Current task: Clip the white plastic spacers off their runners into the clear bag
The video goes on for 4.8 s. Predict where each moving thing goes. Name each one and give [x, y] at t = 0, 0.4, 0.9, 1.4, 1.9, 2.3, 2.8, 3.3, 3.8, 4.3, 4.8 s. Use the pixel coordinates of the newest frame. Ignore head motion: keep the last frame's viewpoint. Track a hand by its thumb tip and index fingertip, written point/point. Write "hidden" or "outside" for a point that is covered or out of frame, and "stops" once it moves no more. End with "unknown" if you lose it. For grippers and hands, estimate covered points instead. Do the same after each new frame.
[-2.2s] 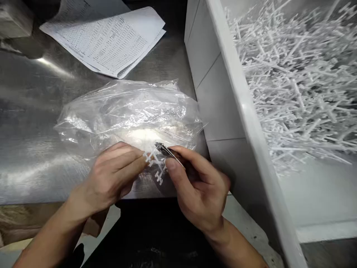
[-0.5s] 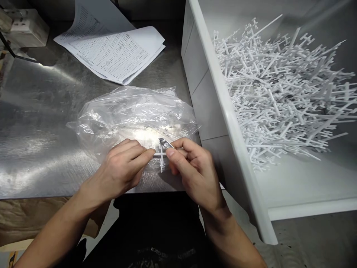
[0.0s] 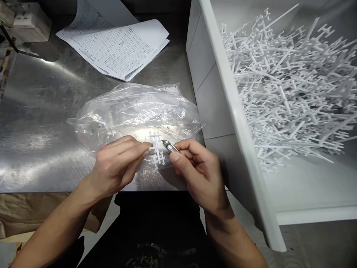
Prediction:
metal nail clippers: [170, 147] [172, 154] [171, 154] [169, 149] [165, 156] [167, 152] [173, 150] [170, 146] [171, 144] [168, 147] [168, 146]
white plastic spacer runner: [157, 148] [153, 145] [153, 143] [155, 141] [155, 140] [155, 140] [149, 139] [161, 154] stops
left hand: [145, 151]/[156, 150] [143, 148]/[152, 145] [142, 149]/[153, 145] [141, 144]/[149, 141] [139, 146]/[150, 142] [138, 145]/[149, 141] [142, 141]/[144, 143] [144, 154]/[154, 156] [143, 155]/[154, 156] stops
right hand: [170, 149]/[172, 159] [169, 158]/[171, 165] [167, 158]/[170, 163] [168, 153]/[170, 160] [163, 164]/[166, 160] [164, 155]/[165, 161] [170, 156]/[172, 151] [166, 155]/[171, 147] [168, 147]/[170, 148] [163, 154]/[169, 148] [164, 150]/[168, 150]

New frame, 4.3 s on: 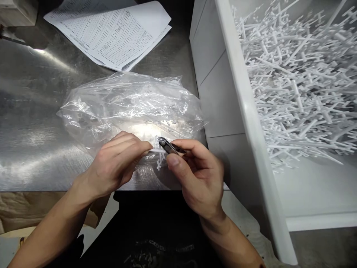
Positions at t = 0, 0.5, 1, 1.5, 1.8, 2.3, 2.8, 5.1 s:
metal nail clippers: [168, 147] [169, 145] [172, 141] [170, 151] [169, 150] [173, 146] [168, 152] [167, 161]
white plastic spacer runner: [160, 151] [161, 151] [161, 149] [151, 140] [151, 139] [151, 135] [154, 136] hidden
left hand: [143, 152]/[153, 154] [143, 152]/[155, 153] [144, 150]/[152, 151] [139, 143]/[145, 141] [139, 143]/[144, 141] [140, 138]/[144, 139] [143, 141]/[146, 138] outside
right hand: [163, 154]/[170, 148] [164, 149]/[168, 149] [173, 141]/[172, 150] [167, 154]/[172, 156] [165, 153]/[169, 153] [171, 150]/[171, 151] [164, 158]/[169, 154] [152, 180]/[165, 156]

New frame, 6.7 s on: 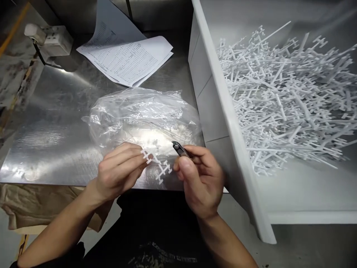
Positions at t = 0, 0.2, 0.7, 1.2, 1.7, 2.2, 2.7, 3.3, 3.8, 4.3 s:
metal nail clippers: [181, 150] [170, 151] [169, 150] [175, 147] [170, 151] [181, 150] [174, 155] [174, 154] [171, 153] [179, 150]
white plastic spacer runner: [156, 162] [159, 160] [160, 160] [164, 155] [164, 158] [163, 153] [158, 147] [159, 140] stops
left hand: [148, 161]/[153, 160] [149, 161]/[153, 159] [149, 162]/[156, 159] [151, 159]/[160, 155] [151, 160]/[160, 157] [151, 157]/[158, 154] [148, 153]/[156, 149] [146, 146]/[153, 143] stops
right hand: [176, 156]/[177, 150] [168, 157]/[169, 153] [166, 155]/[167, 154] [173, 152]/[173, 151] [166, 154]/[167, 155] [178, 153]/[177, 152] [172, 158]/[173, 155] [172, 157]/[172, 154] [169, 156]/[169, 154] [180, 151]/[179, 150]

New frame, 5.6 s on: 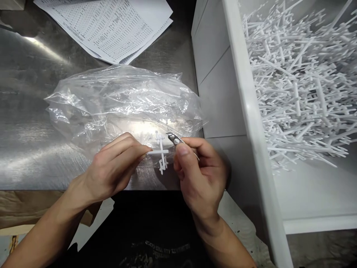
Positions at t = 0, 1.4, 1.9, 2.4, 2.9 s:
metal nail clippers: [177, 141] [174, 143] [172, 157] [170, 152] [174, 153]
white plastic spacer runner: [162, 152] [165, 153] [156, 142] [155, 139] [151, 140]
left hand: [144, 156]/[155, 158] [141, 155]/[154, 155] [138, 149]/[151, 145] [140, 147]/[152, 147] [137, 148]/[149, 145]
right hand: [176, 143]/[174, 148] [178, 144]/[174, 151] [170, 160]/[171, 160] [171, 151]/[169, 158] [173, 154]/[172, 157]

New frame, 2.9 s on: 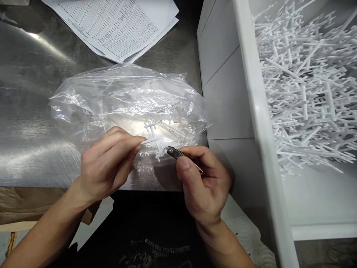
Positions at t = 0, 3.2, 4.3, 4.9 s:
metal nail clippers: [177, 154] [185, 154] [167, 150] [175, 137]
white plastic spacer runner: hidden [163, 206] [154, 161] [158, 145]
left hand: [139, 148]/[153, 145] [151, 195]/[150, 190] [141, 160]/[151, 161] [146, 147]/[153, 147]
right hand: [176, 155]/[175, 158] [194, 175]/[171, 153] [162, 156]/[163, 155] [174, 139]/[170, 141]

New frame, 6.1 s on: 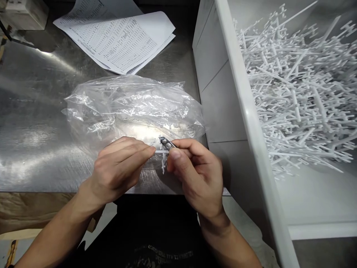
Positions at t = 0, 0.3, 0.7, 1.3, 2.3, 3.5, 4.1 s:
metal nail clippers: [167, 144] [171, 142] [173, 149] [170, 150] [168, 153] [180, 148] [179, 147]
white plastic spacer runner: [163, 153] [164, 152] [154, 145] [153, 142] [156, 139] [163, 158] [164, 158]
left hand: [146, 154]/[158, 154] [148, 153]/[157, 152] [143, 148]/[148, 146] [142, 145]/[148, 144] [144, 142]/[152, 142] [149, 158]/[160, 156] [148, 160]/[159, 156]
right hand: [169, 147]/[168, 149] [173, 144]/[172, 152] [171, 150]/[172, 152] [168, 154]/[167, 155] [168, 154]/[166, 157] [180, 152]/[179, 149] [182, 148]/[177, 151]

